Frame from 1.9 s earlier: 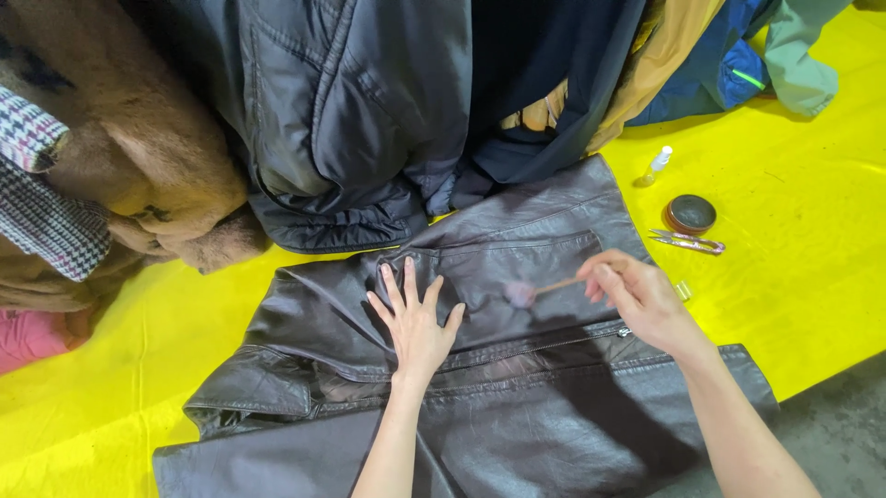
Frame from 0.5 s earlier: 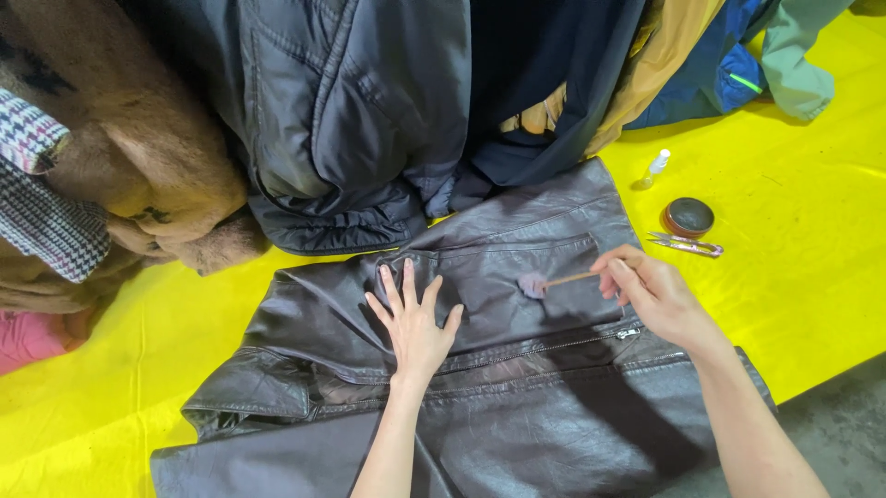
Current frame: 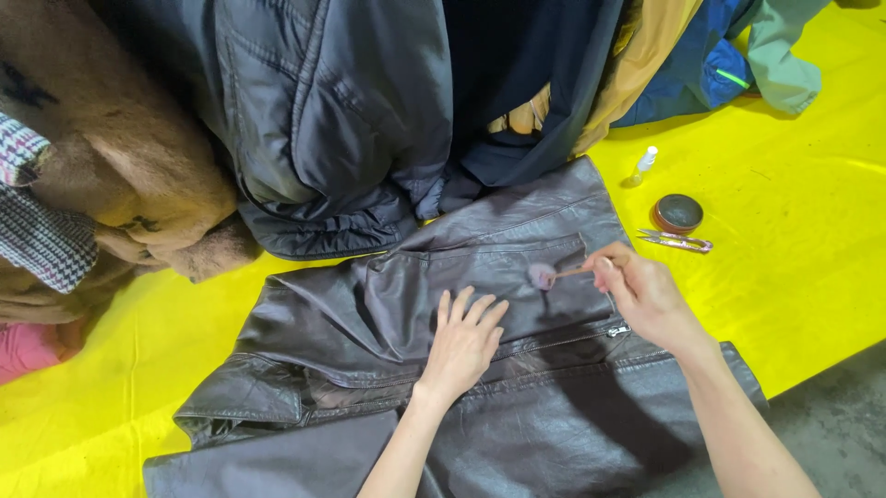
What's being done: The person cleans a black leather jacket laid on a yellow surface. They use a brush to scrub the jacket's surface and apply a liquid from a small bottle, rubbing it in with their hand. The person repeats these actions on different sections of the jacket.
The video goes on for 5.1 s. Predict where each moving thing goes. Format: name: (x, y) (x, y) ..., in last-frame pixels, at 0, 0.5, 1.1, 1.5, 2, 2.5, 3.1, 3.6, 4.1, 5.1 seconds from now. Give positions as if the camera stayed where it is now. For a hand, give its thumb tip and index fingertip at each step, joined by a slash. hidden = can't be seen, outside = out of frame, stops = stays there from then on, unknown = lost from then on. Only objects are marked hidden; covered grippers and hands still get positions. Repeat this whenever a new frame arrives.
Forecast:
wooden-handled brush with a fluffy round head: (569, 273) (573, 257) (572, 255) (577, 268) (548, 298) (587, 285) (533, 281) (525, 268) (542, 273) (576, 290)
right hand: (603, 256)/(592, 270) (597, 256)/(584, 259) (594, 252)/(580, 254) (600, 259)/(588, 266) (583, 271)/(570, 289) (605, 258)/(602, 276) (575, 274)/(558, 280) (561, 271)/(546, 270) (572, 271)/(559, 270) (613, 276)/(602, 283)

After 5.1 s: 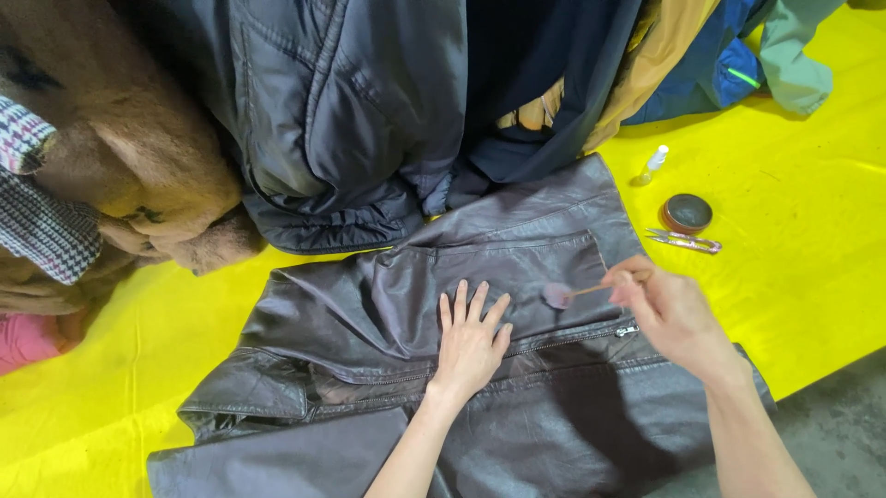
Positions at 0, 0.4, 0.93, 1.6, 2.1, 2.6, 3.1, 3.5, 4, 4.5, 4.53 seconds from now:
wooden-handled brush with a fluffy round head: (587, 290) (605, 264) (570, 290) (591, 283) (569, 299) (553, 292) (569, 270) (585, 249) (583, 257) (611, 258) (610, 259)
right hand: (625, 277)/(613, 284) (623, 273)/(614, 274) (603, 268)/(592, 282) (613, 269)/(606, 283) (595, 281)/(590, 290) (579, 289)/(567, 291) (601, 276)/(586, 274) (602, 277)/(588, 269) (602, 277)/(587, 268) (635, 278)/(621, 274) (638, 275)/(626, 271)

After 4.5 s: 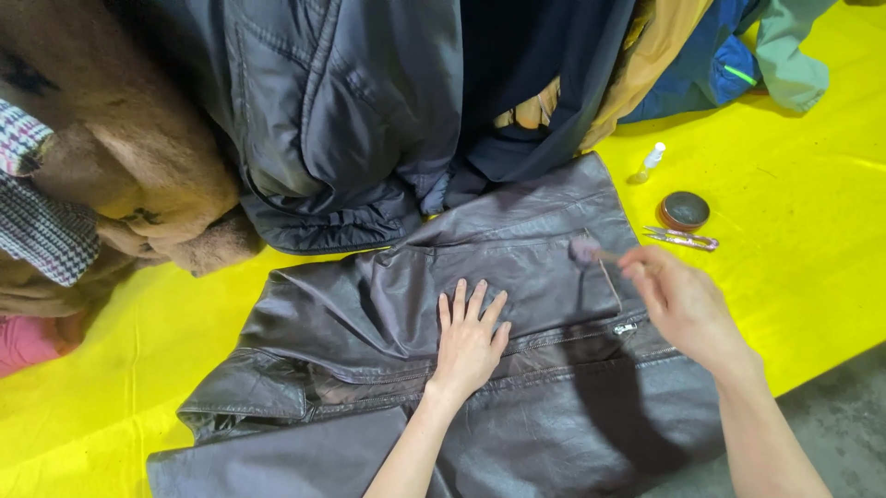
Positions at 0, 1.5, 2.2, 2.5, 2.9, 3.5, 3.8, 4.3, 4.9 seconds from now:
wooden-handled brush with a fluffy round head: (606, 256) (602, 288) (582, 287) (544, 290) (556, 279) (545, 279) (556, 262) (572, 272) (557, 280)
right hand: (635, 272)/(623, 267) (625, 282)/(616, 288) (597, 274)/(594, 284) (580, 285)/(565, 285) (592, 283)/(579, 283) (588, 292)/(570, 281) (588, 281)/(573, 272) (606, 274)/(593, 269) (601, 291)/(581, 284)

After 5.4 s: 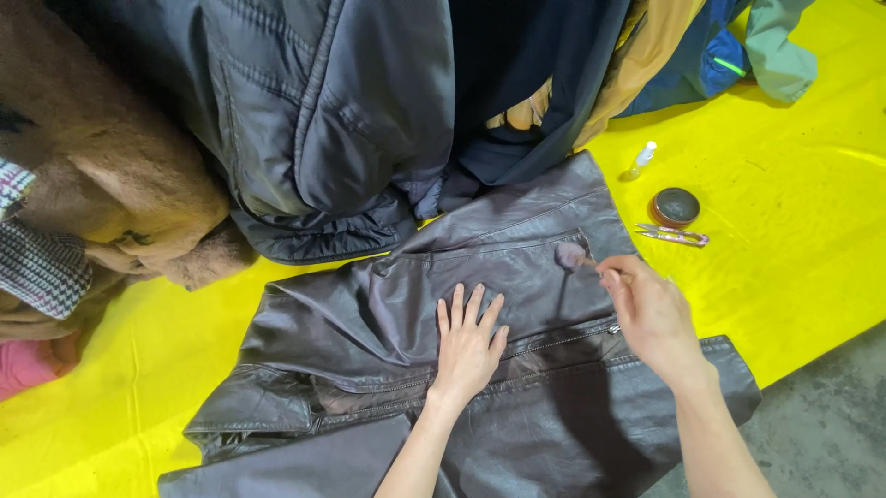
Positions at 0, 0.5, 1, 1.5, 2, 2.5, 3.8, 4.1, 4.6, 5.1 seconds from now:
wooden-handled brush with a fluffy round head: (588, 263) (538, 276) (564, 265) (548, 288) (596, 258) (599, 263) (569, 303) (560, 296) (585, 292) (593, 267)
right hand: (604, 278)/(589, 274) (574, 282)/(556, 278) (579, 282)/(568, 275) (588, 277)/(572, 280) (622, 262)/(607, 266) (631, 264)/(615, 266) (626, 277)/(604, 286) (613, 278)/(593, 290) (631, 275)/(613, 286) (629, 276)/(611, 276)

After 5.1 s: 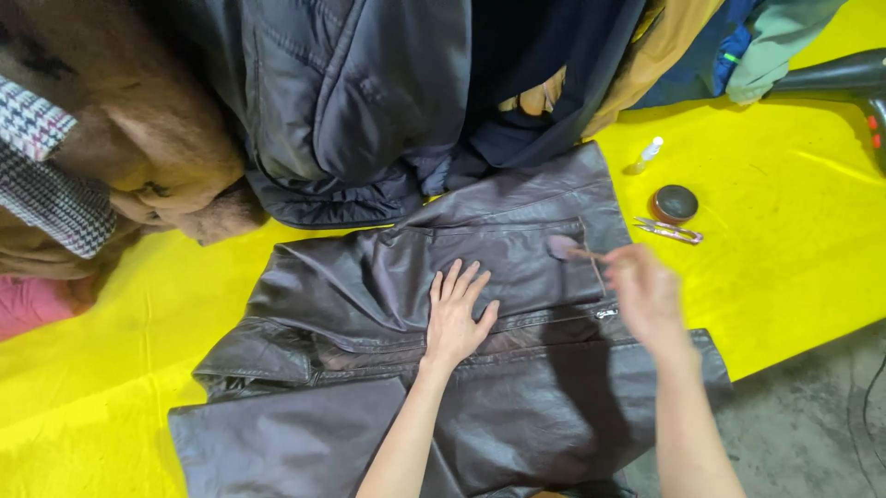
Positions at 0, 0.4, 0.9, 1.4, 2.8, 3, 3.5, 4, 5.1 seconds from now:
wooden-handled brush with a fluffy round head: (587, 255) (576, 255) (557, 269) (591, 276) (591, 257) (551, 265) (576, 274) (593, 262) (550, 264)
right hand: (620, 266)/(603, 265) (616, 272)/(598, 270) (609, 272)/(593, 277) (638, 259)/(620, 272) (622, 257)/(609, 262) (592, 265)/(579, 272) (618, 256)/(602, 269) (627, 252)/(608, 263) (591, 267)/(577, 271)

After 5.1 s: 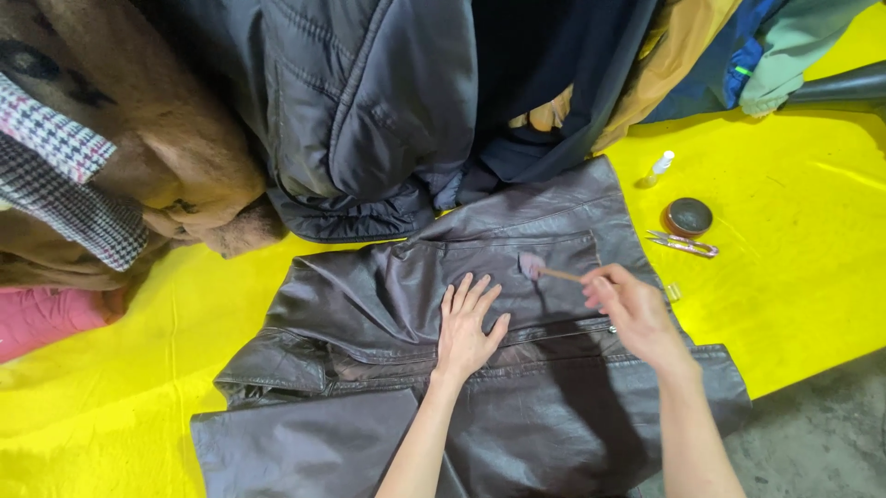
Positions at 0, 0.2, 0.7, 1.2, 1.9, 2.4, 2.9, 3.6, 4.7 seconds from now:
wooden-handled brush with a fluffy round head: (561, 274) (603, 268) (588, 263) (592, 278) (578, 289) (599, 268) (584, 262) (597, 288) (640, 226)
right hand: (602, 277)/(589, 282) (637, 265)/(621, 273) (628, 267)/(613, 272) (639, 261)/(623, 272) (634, 266)/(616, 277) (642, 257)/(625, 267) (628, 262)/(611, 271) (653, 261)/(632, 279) (703, 257)/(693, 246)

